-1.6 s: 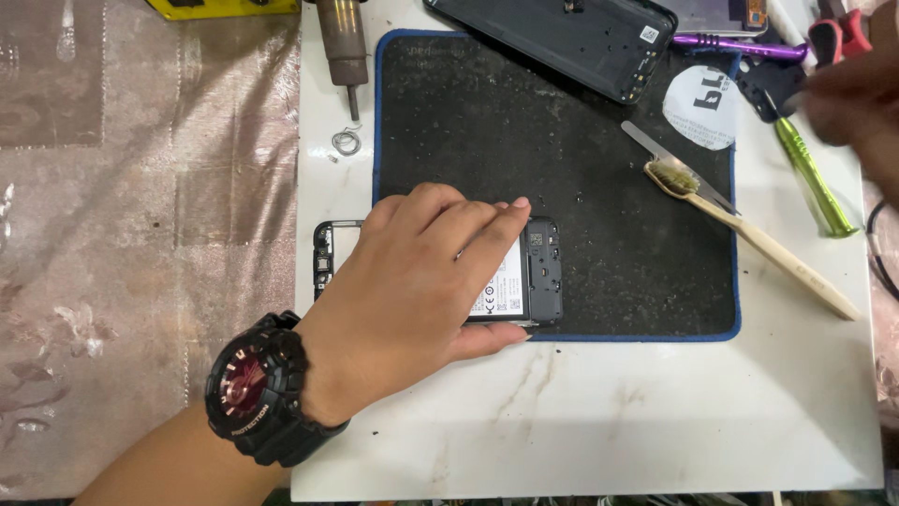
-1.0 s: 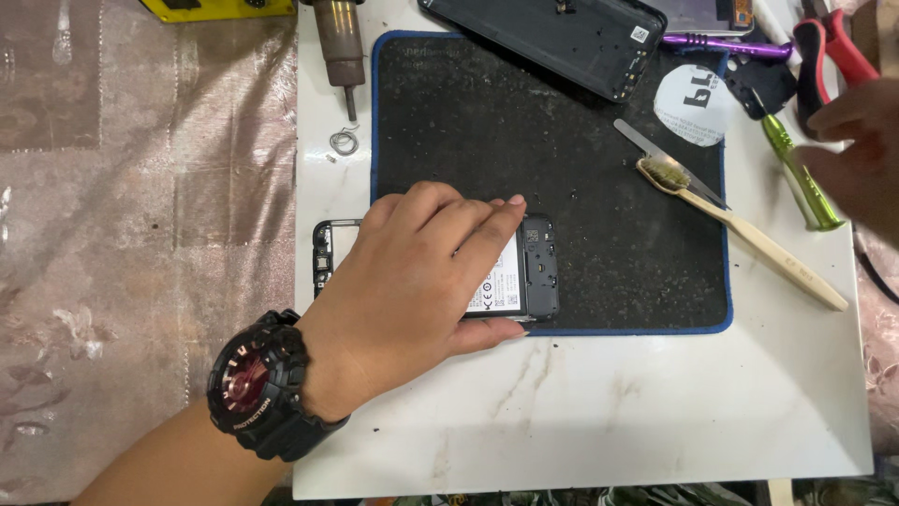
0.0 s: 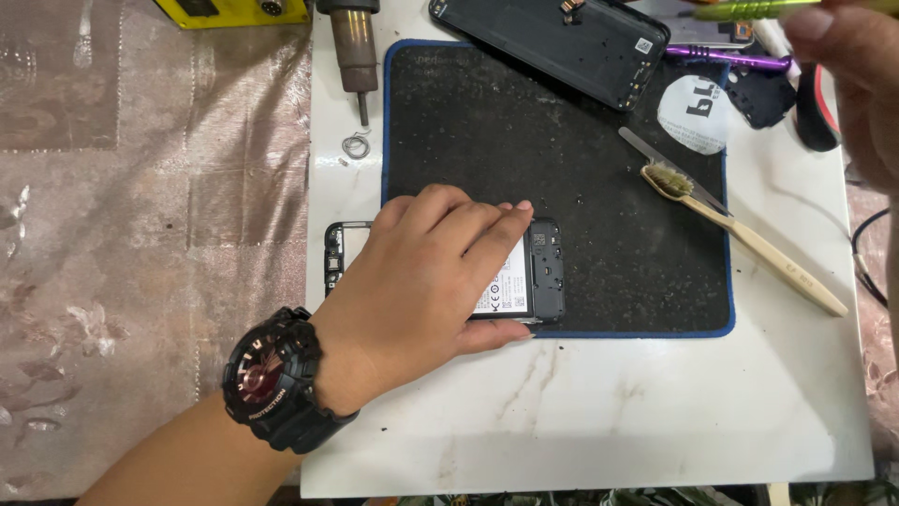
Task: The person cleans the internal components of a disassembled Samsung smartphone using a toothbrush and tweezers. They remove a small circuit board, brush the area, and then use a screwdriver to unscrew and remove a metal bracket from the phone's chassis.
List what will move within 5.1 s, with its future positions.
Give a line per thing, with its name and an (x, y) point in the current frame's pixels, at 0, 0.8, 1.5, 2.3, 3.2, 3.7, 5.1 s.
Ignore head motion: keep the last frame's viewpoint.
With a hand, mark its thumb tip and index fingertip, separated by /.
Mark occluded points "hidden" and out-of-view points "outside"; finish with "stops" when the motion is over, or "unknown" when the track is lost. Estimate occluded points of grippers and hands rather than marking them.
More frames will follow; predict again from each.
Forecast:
opened smartphone with exposed battery: (445, 273) (446, 273) (445, 274) (450, 276) (446, 279) (465, 287) (468, 290)
green precision screwdriver: (766, 8) (712, 41) (732, 152) (676, 169) (633, 156) (608, 158) (608, 158)
left hand: (523, 342)/(523, 209) (521, 345)/(522, 212) (517, 347)/(522, 221) (526, 350)/(543, 243) (528, 352)/(513, 220) (547, 289)/(544, 255) (565, 328)/(559, 244)
right hand: (790, 48)/(769, 41) (763, 27)/(727, 45) (756, 133)/(747, 152) (700, 150)/(694, 165) (643, 202)/(613, 167) (623, 255)/(618, 196) (601, 308)/(596, 243)

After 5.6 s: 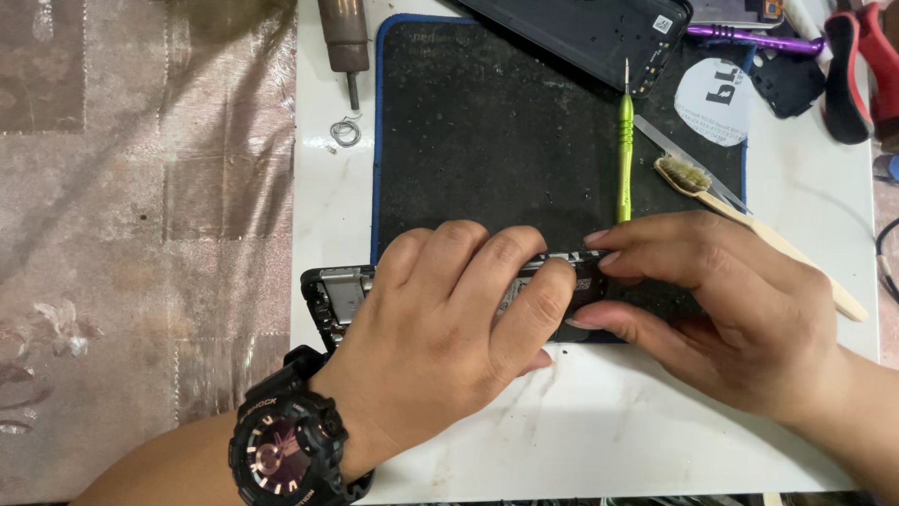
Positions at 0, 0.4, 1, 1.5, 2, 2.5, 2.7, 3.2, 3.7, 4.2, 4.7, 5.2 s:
opened smartphone with exposed battery: (457, 299) (454, 300) (455, 306) (459, 305) (465, 317) (461, 314) (461, 313) (459, 318) (463, 329) (472, 329) (472, 328) (469, 322)
left hand: (552, 357)/(565, 263) (551, 342)/(557, 259) (552, 312)/(549, 286) (558, 300)/(550, 284) (569, 305)/(552, 305) (564, 304)/(542, 305) (564, 299)/(543, 299) (570, 309)/(546, 301) (587, 324)/(542, 326) (585, 333)/(532, 345) (586, 330)/(539, 332) (590, 346)/(582, 288)
right hand: (583, 328)/(619, 269) (576, 344)/(606, 265) (579, 345)/(612, 266) (586, 339)/(601, 271) (593, 344)/(615, 309) (586, 342)/(606, 273) (587, 339)/(604, 276) (594, 327)/(612, 274) (610, 337)/(627, 281) (603, 347)/(623, 234) (621, 323)/(594, 287) (611, 337)/(594, 301)

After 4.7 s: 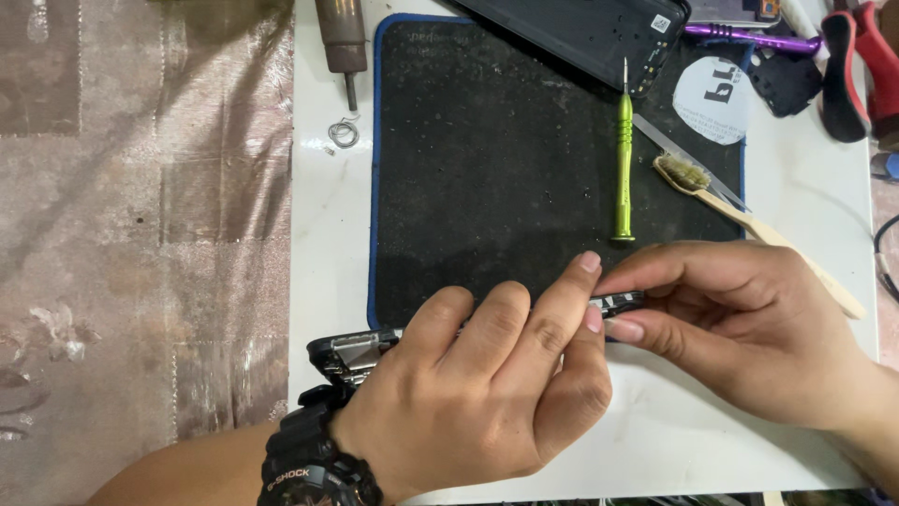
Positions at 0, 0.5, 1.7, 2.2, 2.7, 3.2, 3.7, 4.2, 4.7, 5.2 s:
opened smartphone with exposed battery: (478, 339) (476, 333) (477, 331) (472, 321) (471, 324) (467, 324) (473, 323) stops
green precision screwdriver: (624, 153) (624, 153) (624, 153) (624, 153) (632, 158) (842, 4) (726, 11) (707, 14) (737, 149) (680, 170)
left hand: (597, 344)/(549, 345) (602, 361)/(594, 302) (614, 351)/(585, 274) (547, 377)/(569, 246) (544, 397)/(553, 257) (543, 390)/(556, 268) (541, 395)/(554, 266) (540, 396)/(552, 270) (544, 398)/(554, 273) (545, 399)/(551, 277)
right hand: (629, 332)/(601, 294) (619, 347)/(602, 310) (615, 345)/(596, 314) (670, 269)/(664, 215) (672, 210)/(618, 175) (792, 95)/(784, 57) (787, 6)/(764, 12) (764, 4)/(751, 1) (746, 161)/(802, 60) (670, 180)/(715, 91)

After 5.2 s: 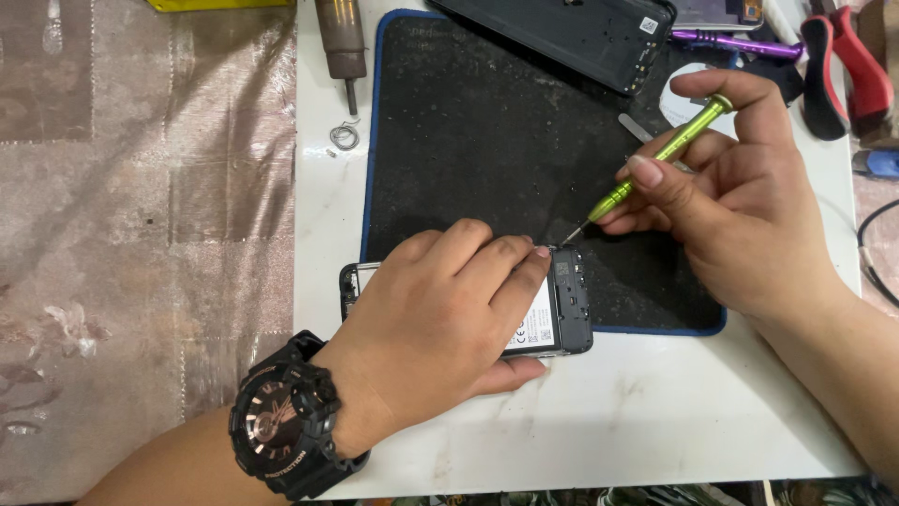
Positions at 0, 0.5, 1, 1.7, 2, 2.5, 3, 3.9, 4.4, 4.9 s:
green precision screwdriver: (655, 164) (649, 171) (648, 171) (659, 197) (623, 249) (603, 226) (614, 216) (588, 246) (585, 243) (596, 228)
right hand: (643, 171)/(680, 90) (642, 178)/(677, 95) (643, 182)/(682, 96) (646, 217)/(707, 140) (637, 244)/(649, 225) (582, 259)/(595, 192) (565, 258)/(614, 171) (596, 250)/(606, 217) (593, 250)/(600, 209) (567, 251)/(601, 199)

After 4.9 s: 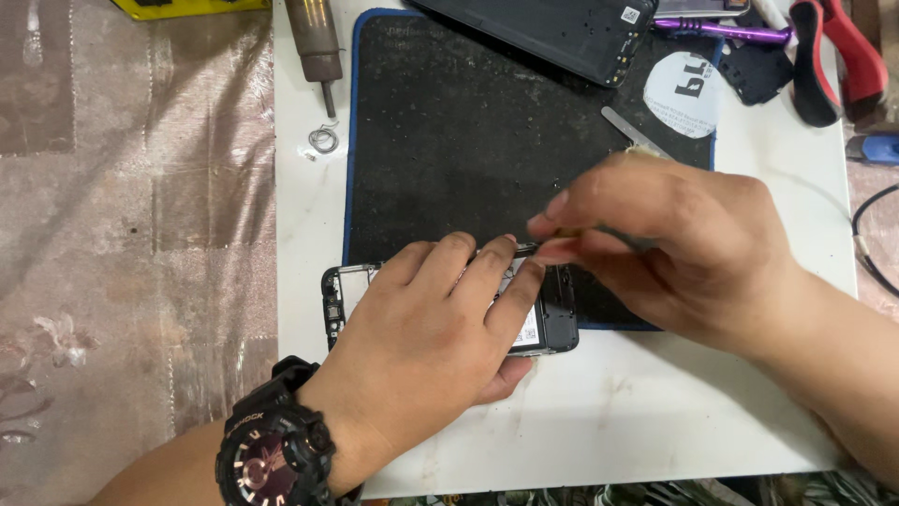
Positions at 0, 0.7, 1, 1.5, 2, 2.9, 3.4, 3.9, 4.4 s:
opened smartphone with exposed battery: (451, 306) (448, 307) (450, 306) (448, 317) (442, 316) (447, 317) (447, 319) (442, 324) (450, 323)
green precision screwdriver: (576, 232) (576, 223) (584, 225) (568, 255) outside (592, 6) (713, 15) (636, 169) (658, 169)
left hand: (520, 367)/(529, 271) (516, 366)/(530, 263) (518, 367)/(529, 266) (520, 373)/(530, 270) (518, 374)/(527, 261) (521, 380)/(520, 263) (519, 384)/(520, 261) (520, 389)/(511, 273) (535, 381)/(509, 279)
right hand: (551, 254)/(581, 202) (560, 261)/(581, 186) (559, 242)/(588, 190) (579, 254)/(600, 201) (724, 27)/(727, 7) outside (701, 19)/outside (622, 193)/(658, 78) (638, 185)/(681, 84)

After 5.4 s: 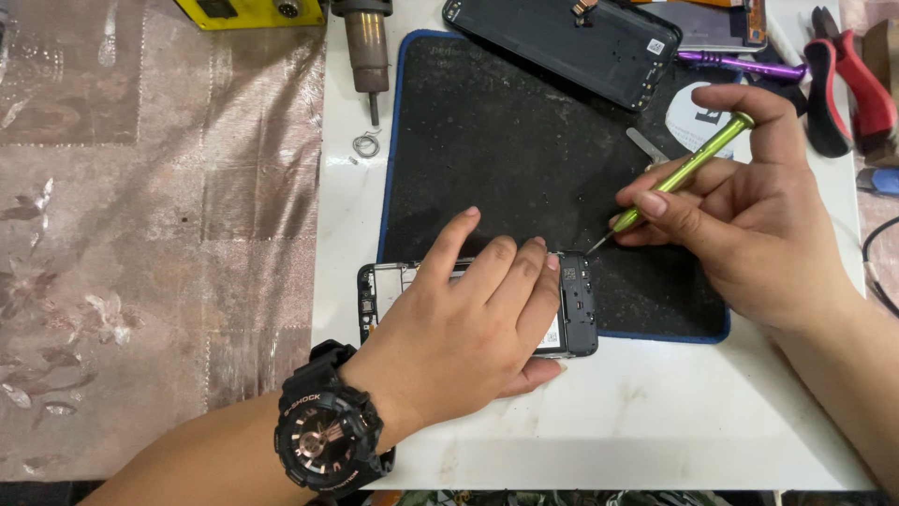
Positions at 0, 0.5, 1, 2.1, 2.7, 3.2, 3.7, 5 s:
green precision screwdriver: (676, 179) (671, 181) (660, 215) (710, 309) (723, 312) (743, 304) (703, 240) (659, 222)
left hand: (558, 372)/(545, 269) (561, 376)/(546, 267) (565, 325)/(561, 285) (567, 326)/(533, 316) (564, 321)/(535, 326) (588, 328)/(545, 318) (569, 380)/(559, 258) (559, 373)/(545, 269)
right hand: (655, 199)/(699, 103) (653, 199)/(695, 104) (651, 239)/(678, 139) (660, 335)/(664, 281) (657, 329)/(701, 262) (660, 317)/(813, 220) (662, 263)/(769, 182) (610, 257)/(677, 175)

